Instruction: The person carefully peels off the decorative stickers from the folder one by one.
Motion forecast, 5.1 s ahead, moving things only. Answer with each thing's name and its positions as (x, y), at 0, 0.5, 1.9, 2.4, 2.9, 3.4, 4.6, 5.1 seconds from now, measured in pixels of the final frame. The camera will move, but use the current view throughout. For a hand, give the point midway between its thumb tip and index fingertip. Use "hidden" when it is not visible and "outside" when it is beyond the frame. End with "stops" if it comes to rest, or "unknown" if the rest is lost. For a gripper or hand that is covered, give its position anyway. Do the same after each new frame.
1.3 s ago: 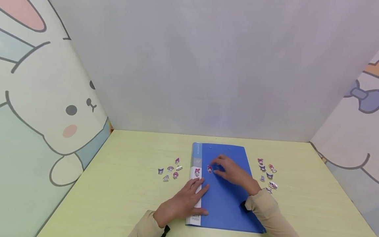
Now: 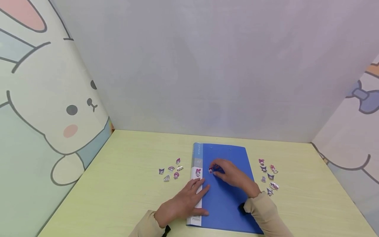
small pink cartoon sticker: (211, 170) (211, 171) (211, 170) (211, 170) (211, 170) (211, 170) (228, 163) (235, 162)
right hand: (213, 174) (212, 174) (213, 173) (213, 172) (212, 172) (213, 171) (229, 162) (237, 162)

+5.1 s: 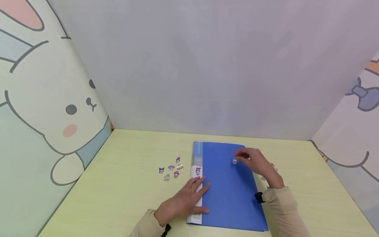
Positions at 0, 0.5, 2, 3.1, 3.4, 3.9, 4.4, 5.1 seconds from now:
small pink cartoon sticker: (235, 161) (243, 160) (254, 165) hidden hidden (255, 166) stops
right hand: (237, 160) (248, 159) (258, 167) (255, 169) (254, 171) (249, 178) (244, 187) (243, 190)

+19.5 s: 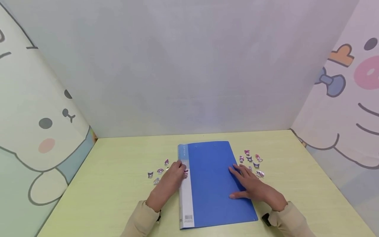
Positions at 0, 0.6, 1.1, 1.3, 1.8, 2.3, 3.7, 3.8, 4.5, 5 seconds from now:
pink-hooded bunny sticker: (186, 173) (186, 174) (186, 174) (186, 175) (185, 176) (186, 177) (182, 178) (181, 177) (178, 176) (168, 191)
left hand: (186, 174) (184, 171) (181, 171) (183, 172) (185, 179) (183, 183) (182, 180) (181, 179) (176, 179) (166, 191)

